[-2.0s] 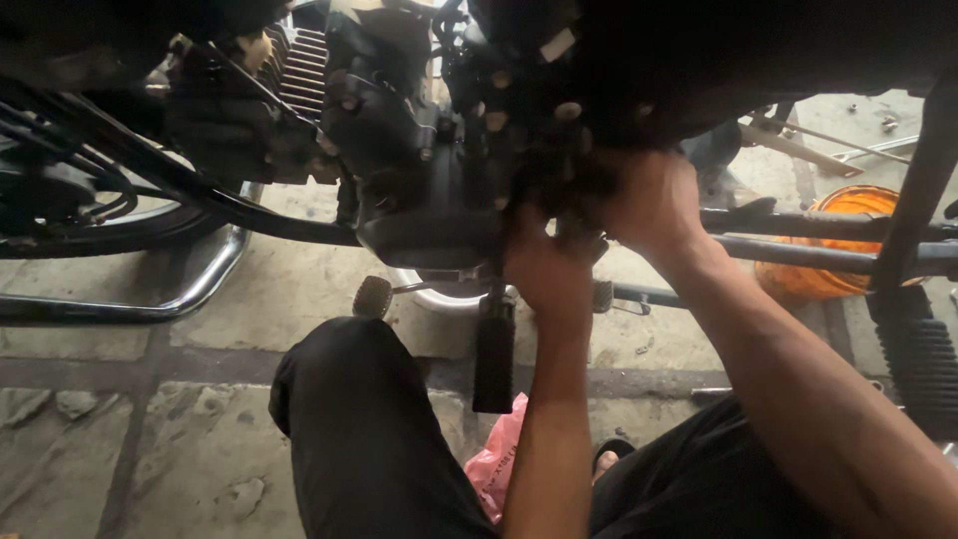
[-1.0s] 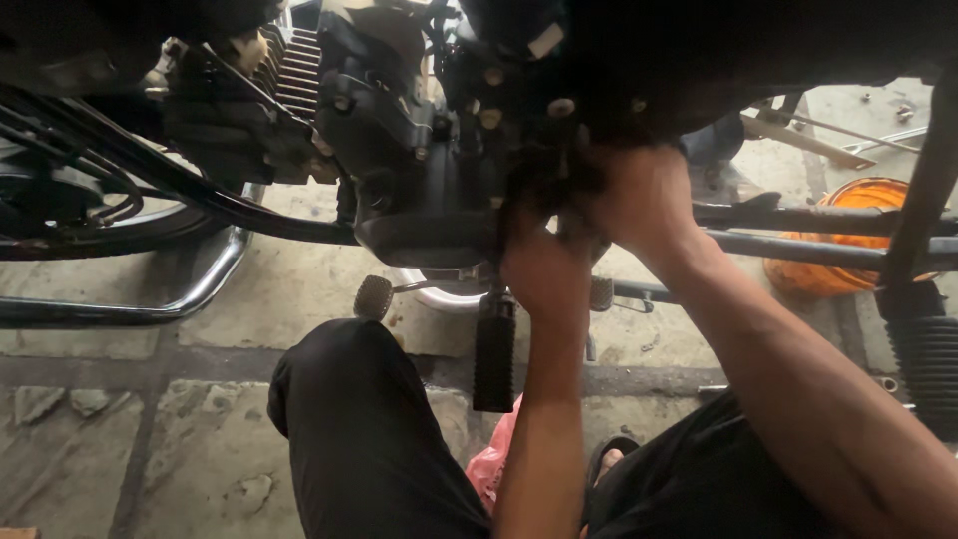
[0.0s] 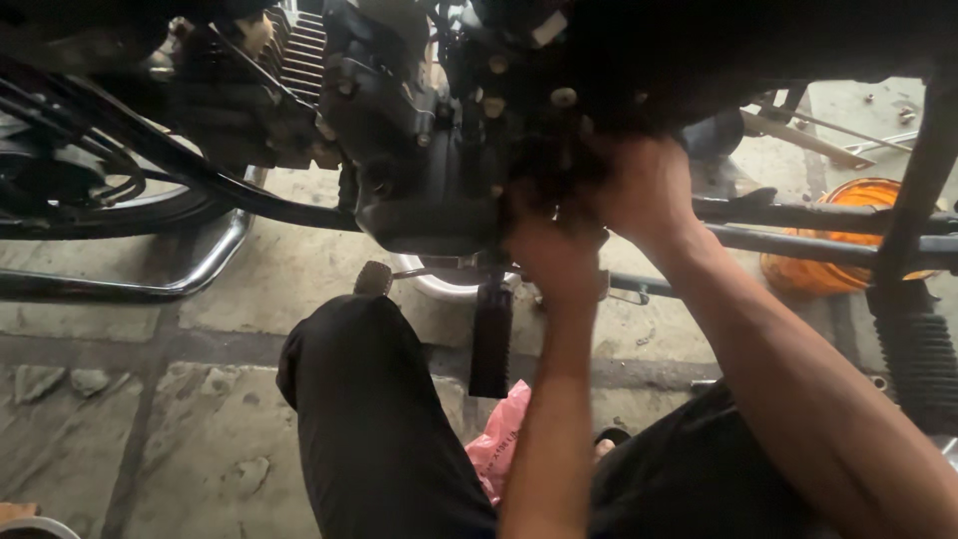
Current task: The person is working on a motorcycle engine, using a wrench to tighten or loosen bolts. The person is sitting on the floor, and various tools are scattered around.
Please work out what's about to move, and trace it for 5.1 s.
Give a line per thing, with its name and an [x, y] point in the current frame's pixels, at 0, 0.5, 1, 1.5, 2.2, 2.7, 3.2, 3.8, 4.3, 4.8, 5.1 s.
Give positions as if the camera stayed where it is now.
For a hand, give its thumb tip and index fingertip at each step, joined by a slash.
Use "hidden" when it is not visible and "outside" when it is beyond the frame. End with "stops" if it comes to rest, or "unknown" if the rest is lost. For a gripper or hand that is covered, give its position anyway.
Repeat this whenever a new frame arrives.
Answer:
left hand: [579, 188]/[543, 171] [569, 201]/[533, 180] [491, 267]/[475, 211] [450, 228]/[441, 182] [458, 236]/[462, 196] [452, 245]/[453, 205] [454, 246]/[454, 207] stops
right hand: [579, 172]/[579, 138] [570, 176]/[578, 142] [531, 207]/[572, 185] [527, 202]/[573, 194] [525, 204]/[560, 189] [528, 206]/[558, 195] [534, 205]/[574, 195] [534, 208]/[557, 193] [538, 201]/[565, 197] [539, 200]/[575, 196] [537, 197]/[579, 191]

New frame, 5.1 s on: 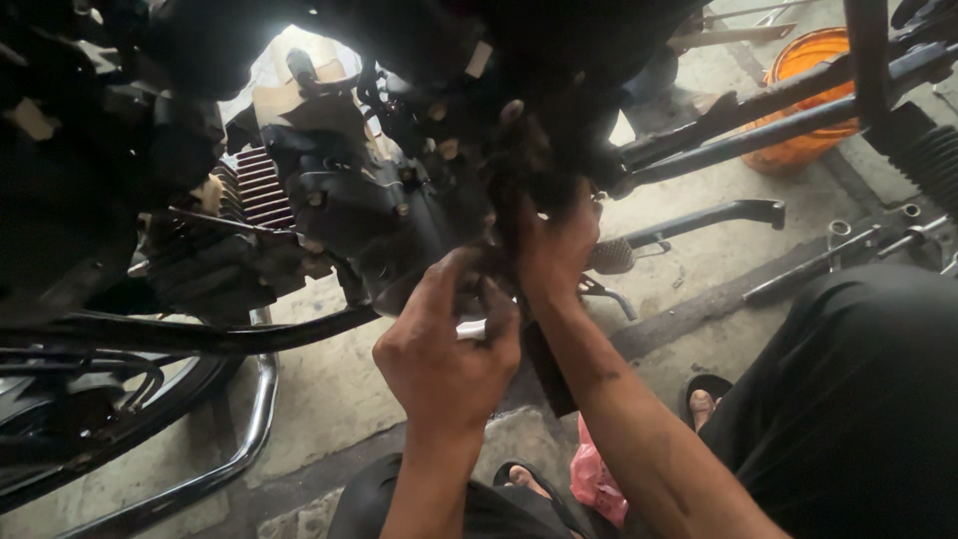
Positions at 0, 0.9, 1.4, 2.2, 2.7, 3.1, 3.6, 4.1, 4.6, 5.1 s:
pink plastic bag: [596, 476] [584, 433] [484, 340] [457, 389] stops
left hand: [490, 281]/[476, 249] [505, 505]/[484, 473] [496, 395]/[472, 396] [613, 429]/[617, 422] [546, 444]/[569, 446] [552, 446]/[564, 432] [528, 448]/[541, 433] [526, 453]/[533, 445] [524, 455]/[533, 446] [523, 461]/[530, 453]
right hand: [522, 195]/[558, 169] [584, 396]/[579, 372] [580, 325]/[585, 316] [649, 356]/[644, 348] [554, 230]/[550, 214] [536, 215]/[546, 188] [530, 213]/[540, 201] [527, 207]/[547, 191] [525, 204]/[537, 199] [528, 196]/[541, 201]

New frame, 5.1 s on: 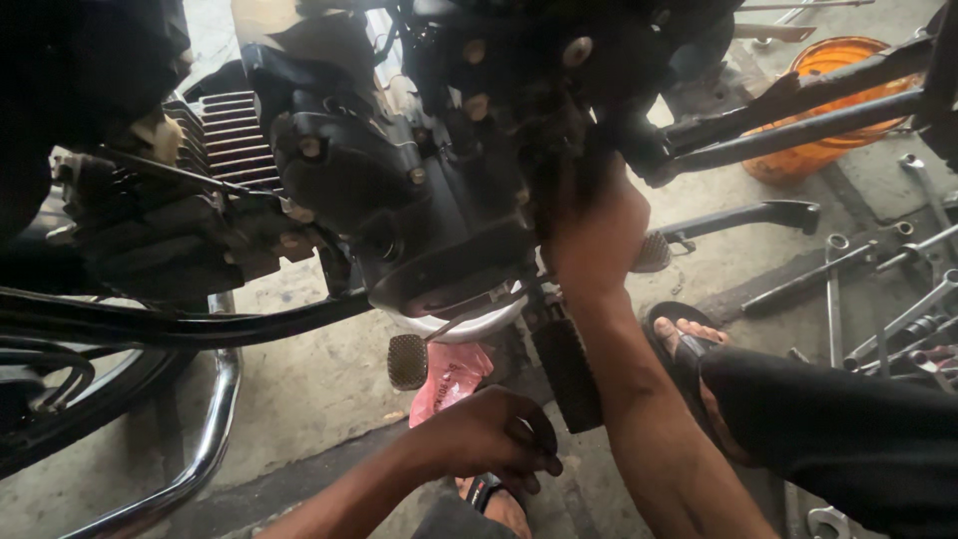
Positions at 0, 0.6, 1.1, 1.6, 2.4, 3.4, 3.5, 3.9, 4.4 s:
left hand: [539, 461]/[545, 452] [537, 469]/[544, 457] [537, 469]/[542, 460] [538, 473]/[540, 464] [537, 476]/[539, 465] stops

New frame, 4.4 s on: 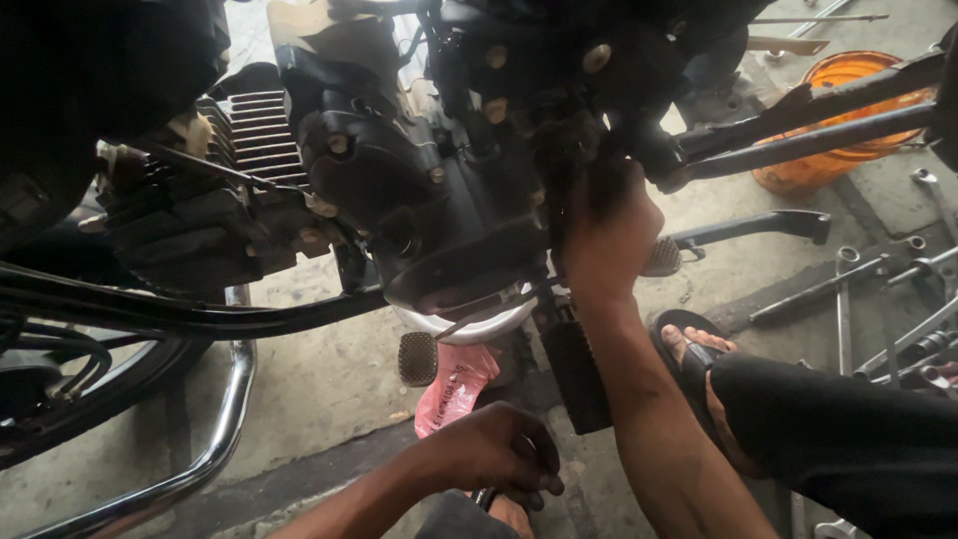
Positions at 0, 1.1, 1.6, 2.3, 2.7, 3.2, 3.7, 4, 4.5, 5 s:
left hand: [548, 483]/[548, 472] [544, 487]/[543, 477] [541, 485]/[541, 475] [576, 238]/[580, 213] [599, 125]/[612, 89] [603, 121]/[609, 96] [603, 123]/[610, 93] stops
right hand: [585, 167]/[598, 163] [573, 167]/[591, 161] [573, 172]/[587, 165] [557, 173]/[578, 167] [568, 156]/[589, 149] [578, 155]/[578, 154] [571, 163]/[582, 153] [575, 164]/[583, 161] [568, 159]/[580, 162] [556, 168]/[577, 156]

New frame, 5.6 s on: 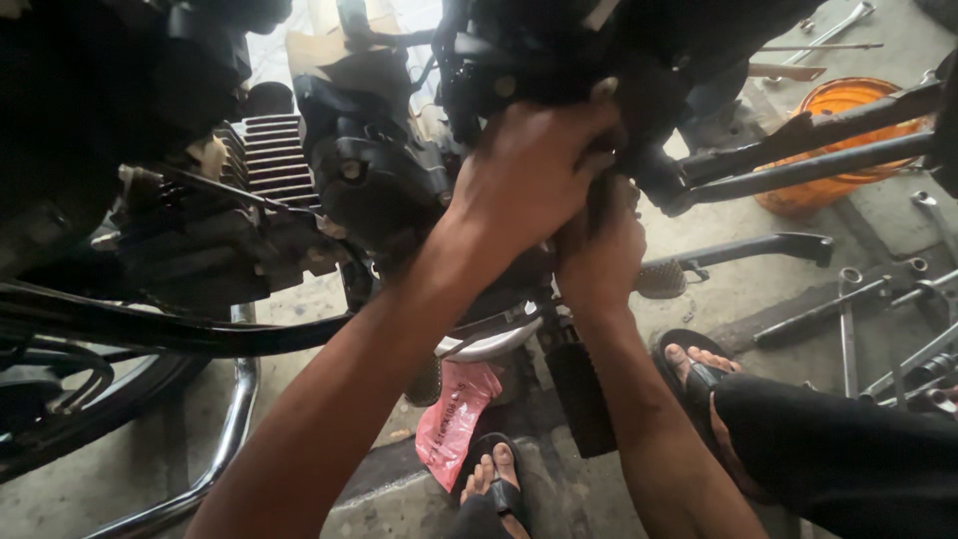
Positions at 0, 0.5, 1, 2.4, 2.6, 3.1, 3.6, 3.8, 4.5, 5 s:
left hand: [608, 155]/[618, 117] [608, 155]/[616, 123] [615, 157]/[622, 128] [639, 167]/[629, 140] [640, 169]/[627, 144] [643, 170]/[629, 141] [642, 166]/[621, 138] [643, 164]/[620, 135] [637, 164]/[622, 136] [632, 165]/[622, 139]
right hand: [568, 188]/[588, 178] [563, 197]/[588, 175] [579, 196]/[586, 176] [568, 221]/[589, 199] [575, 222]/[591, 190] [566, 212]/[599, 177] [560, 206]/[598, 182] [566, 207]/[590, 187] stops

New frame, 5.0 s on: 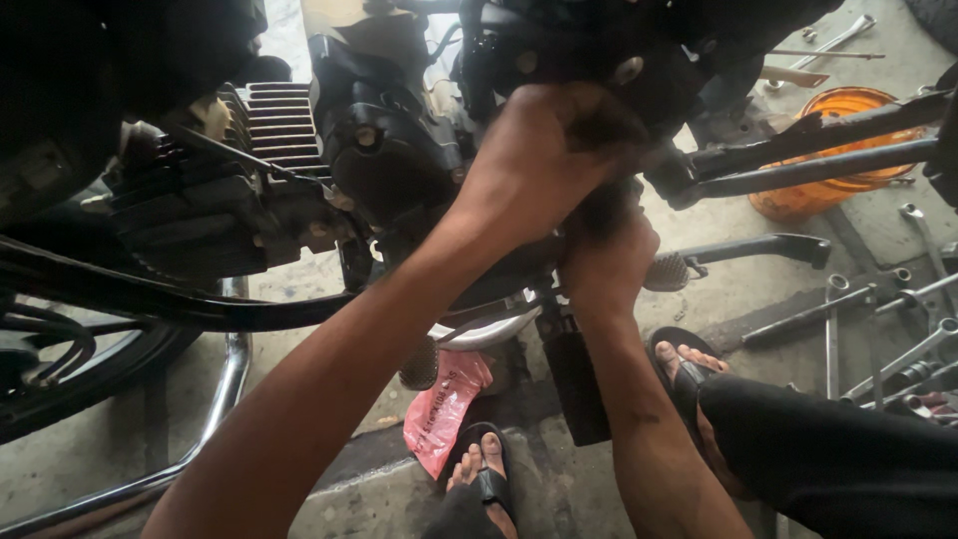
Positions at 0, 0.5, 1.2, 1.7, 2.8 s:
right hand: [575, 199]/[592, 187] [570, 209]/[581, 191] [571, 224]/[566, 214] [566, 223]/[583, 197] [555, 227]/[573, 205]

